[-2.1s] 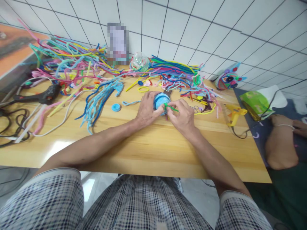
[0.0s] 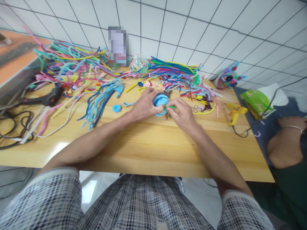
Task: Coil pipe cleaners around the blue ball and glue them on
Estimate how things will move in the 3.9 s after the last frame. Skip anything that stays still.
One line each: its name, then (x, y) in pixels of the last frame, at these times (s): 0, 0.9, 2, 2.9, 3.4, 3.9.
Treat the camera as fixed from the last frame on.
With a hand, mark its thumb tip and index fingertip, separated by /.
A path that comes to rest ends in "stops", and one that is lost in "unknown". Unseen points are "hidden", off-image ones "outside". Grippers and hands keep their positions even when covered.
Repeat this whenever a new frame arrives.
blue ball wrapped in pipe cleaners: (160, 104) (159, 104) (158, 107) (155, 110) (156, 108) (153, 113)
short green pipe cleaner: (168, 107) (168, 106) (166, 107) (165, 110) (167, 107) (161, 112)
left hand: (161, 106)/(163, 94) (162, 105)/(158, 95) (162, 104)/(159, 97) (161, 110)/(160, 101) (161, 107)/(157, 95) (155, 116)/(150, 102)
right hand: (167, 108)/(166, 108) (168, 106)/(167, 108) (166, 106)/(165, 109) (164, 111)/(164, 112) (166, 110)/(164, 110) (182, 100)/(182, 96)

